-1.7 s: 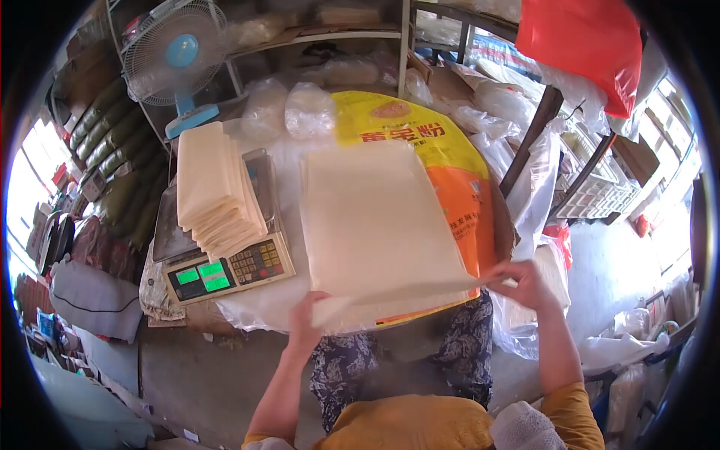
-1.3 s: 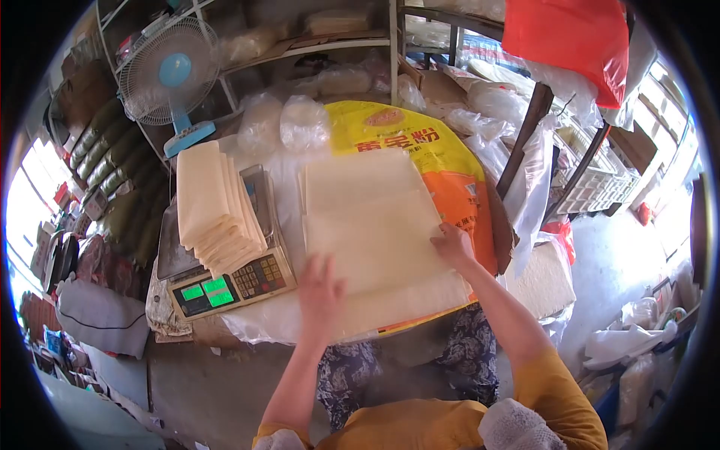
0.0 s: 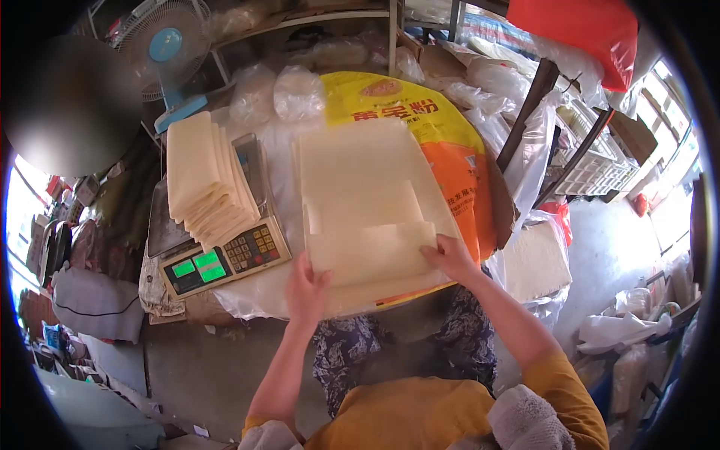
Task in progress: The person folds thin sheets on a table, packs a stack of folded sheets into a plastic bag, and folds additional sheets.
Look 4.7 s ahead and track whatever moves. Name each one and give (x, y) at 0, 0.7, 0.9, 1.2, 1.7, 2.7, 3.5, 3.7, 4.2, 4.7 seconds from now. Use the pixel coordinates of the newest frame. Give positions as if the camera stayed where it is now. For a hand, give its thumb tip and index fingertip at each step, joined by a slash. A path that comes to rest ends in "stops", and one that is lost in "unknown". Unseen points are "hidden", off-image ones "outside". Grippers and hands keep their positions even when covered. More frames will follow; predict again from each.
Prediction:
thin cream sheet: (369, 245) (368, 236) (374, 234) (360, 242) (185, 129) (190, 158) stops
left hand: (334, 275)/(314, 257) (325, 252)/(312, 235) (343, 245)/(339, 222) (333, 258)/(305, 237) (175, 169)/(160, 140) (307, 294)/(299, 276) (400, 401)/(418, 380) (404, 415)/(428, 397) (392, 422)/(413, 413) (335, 305)/(333, 298)
right hand: (427, 255)/(426, 246) (422, 241)/(428, 231) (414, 217)/(420, 192) (401, 249)/(403, 229) (395, 273)/(387, 258) (345, 305)/(344, 301) (346, 307)/(344, 301) (352, 307)/(350, 303) (347, 296)/(344, 289) (345, 280)/(345, 277)

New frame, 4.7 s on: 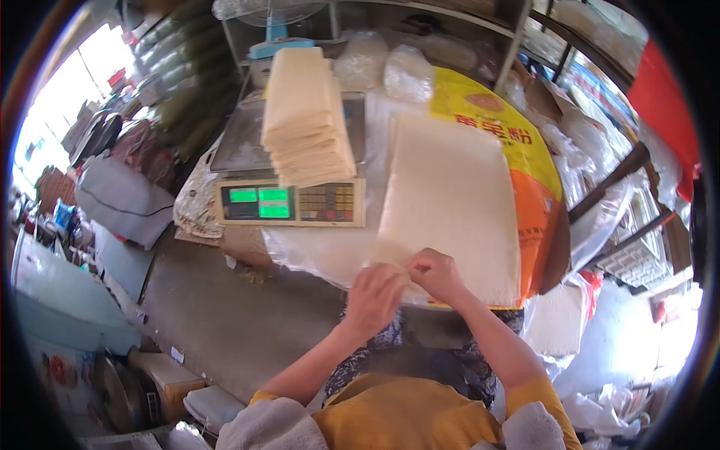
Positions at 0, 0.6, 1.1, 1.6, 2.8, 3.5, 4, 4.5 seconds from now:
thin cream sheet: (452, 205) (450, 202) (489, 129) (520, 176) (444, 216) (433, 234) (441, 229) (436, 263)
left hand: (398, 288)/(400, 281) (429, 264)/(419, 227) (434, 269)/(426, 236) (434, 270)/(423, 237) (421, 275)/(416, 244) (393, 242)/(371, 212) (413, 257)/(413, 227) (400, 258)/(397, 240)
right hand: (410, 268)/(410, 265) (436, 265)/(436, 250) (557, 180)/(552, 156) (567, 234)/(566, 202) (509, 242)/(520, 224) (473, 275)/(474, 253) (488, 265)/(496, 261) (494, 278)/(499, 261)

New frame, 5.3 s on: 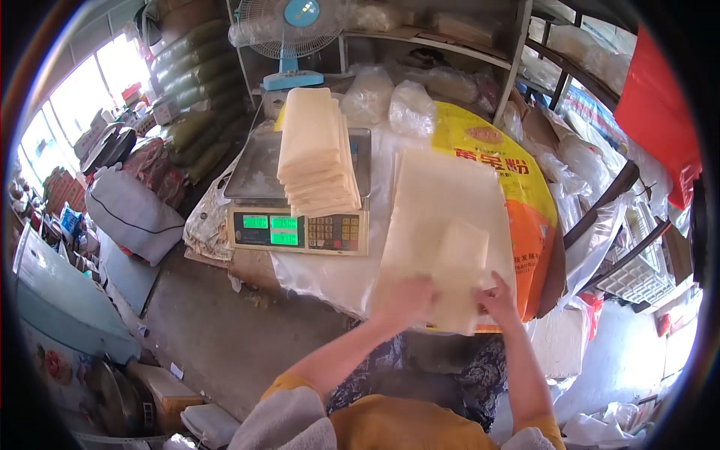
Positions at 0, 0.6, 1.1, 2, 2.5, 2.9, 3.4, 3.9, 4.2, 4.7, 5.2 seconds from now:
thin cream sheet: (307, 127) (312, 132) (378, 201) hidden hidden hidden hidden hidden hidden hidden hidden
thin cream sheet: (459, 273) (463, 283) (500, 152) hidden hidden hidden hidden hidden hidden hidden hidden
stack of folded cream sheets: (316, 154) (322, 156) (384, 217) (463, 245) (483, 216) (475, 232) (468, 231) stops
clear plastic bag: hidden hidden hidden hidden hidden hidden hidden (587, 272) (550, 303) (484, 323) (459, 335)
left hand: (434, 298)/(426, 292) (291, 198)/(309, 191) (376, 290)/(375, 253) (452, 230)/(457, 233) (458, 214)/(462, 211) (454, 252)/(458, 242) (410, 268)/(408, 255) (424, 281)/(432, 257) (519, 316)/(517, 301) (467, 308)/(463, 281) (433, 301)/(431, 286)
right hand: (475, 295)/(488, 278) (473, 295)/(479, 274) (538, 187)/(533, 135) (499, 233)/(484, 229) (512, 224)/(499, 218) (503, 249)/(494, 233) (540, 244)/(547, 228) (593, 281)/(596, 274) (507, 340)/(510, 329) (531, 404)/(537, 382) (490, 312)/(491, 314)

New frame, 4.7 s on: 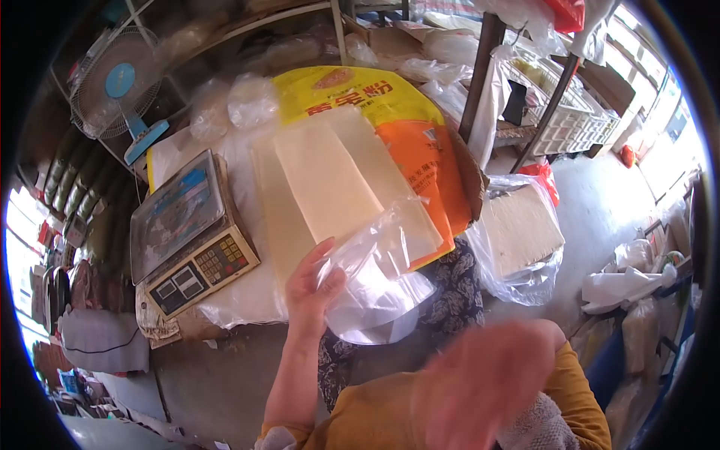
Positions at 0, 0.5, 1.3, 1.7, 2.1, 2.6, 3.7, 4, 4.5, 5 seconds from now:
stack of folded cream sheets: (328, 186) (328, 186) (328, 186) (328, 186) (328, 186) (331, 187) (371, 215) (332, 180) (326, 176) (345, 205)
clear plastic bag: (377, 276) (358, 300) (356, 264) (349, 284) (372, 319) (356, 263) (391, 227) (314, 143) (317, 169) (338, 184)
left hand: (341, 273)/(331, 244) (307, 283)/(291, 271) (298, 279)/(289, 270) (295, 272)/(259, 243) (277, 265)/(292, 271) (305, 248)/(305, 243) (319, 198)/(314, 194) (283, 185)/(289, 176) (320, 215)/(322, 212) (291, 98)/(292, 90)
right hand: (449, 366)/(434, 343) (384, 257)/(389, 258) (444, 205)/(438, 188) (407, 327)/(415, 307) (454, 234)/(436, 233) (385, 214)/(390, 212) (401, 205)/(383, 196) (381, 166)/(371, 159) (381, 211)/(383, 207) (396, 125)/(395, 117)

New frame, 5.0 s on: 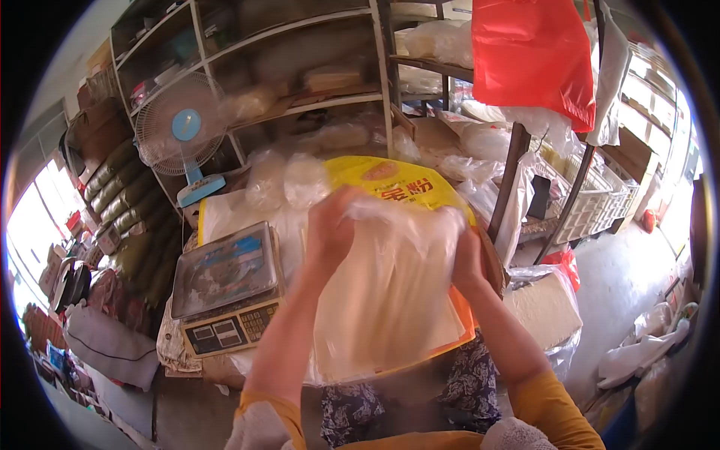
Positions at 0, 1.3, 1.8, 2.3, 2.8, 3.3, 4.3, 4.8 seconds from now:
stack of folded cream sheets: (388, 298) (370, 264) (367, 263) (372, 272) (362, 271) (363, 274) (371, 274) (375, 265)
clear plastic bag: (386, 281) (374, 275) (370, 272) (375, 278) (365, 277) (366, 279) (373, 279) (376, 268)
left hand: (358, 209)/(359, 202) (394, 368)/(402, 362) (383, 361)/(387, 363) (353, 357)/(353, 352) (380, 363)/(382, 353) (367, 361)/(362, 354) (382, 347)/(382, 344) (362, 334)/(361, 330)
right hand: (435, 235)/(435, 227) (396, 363)/(392, 356) (389, 351)/(398, 344) (426, 341)/(425, 353) (391, 360)/(386, 346) (386, 352)/(385, 343) (394, 356)/(394, 351) (393, 326)/(396, 316)

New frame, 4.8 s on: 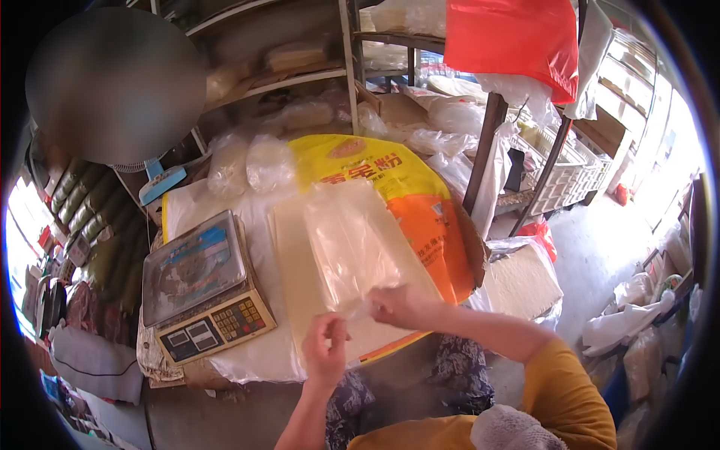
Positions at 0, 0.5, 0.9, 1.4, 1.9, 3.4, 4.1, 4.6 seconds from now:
stack of folded cream sheets: (349, 247) (394, 126) (401, 166) stops
clear plastic bag: (350, 251) (395, 119) (402, 166) stops
thin cream sheet: (300, 270) (300, 270) (300, 270) (300, 270) (300, 270) (340, 278) (330, 169) (330, 114)
left hand: (342, 325)/(341, 321) (354, 329)/(338, 307) (364, 325)/(354, 303) (487, 361)/(482, 330) (480, 395)/(482, 368) (331, 340)/(323, 334) (350, 317)/(324, 297) (351, 319)/(324, 297)
right hand: (375, 312)/(377, 301) (405, 81)/(412, 86) (442, 160)/(444, 162) (471, 162)/(470, 160) (477, 166)/(472, 163) (354, 296)/(353, 290) (391, 205)/(365, 188) (397, 152)/(383, 124)

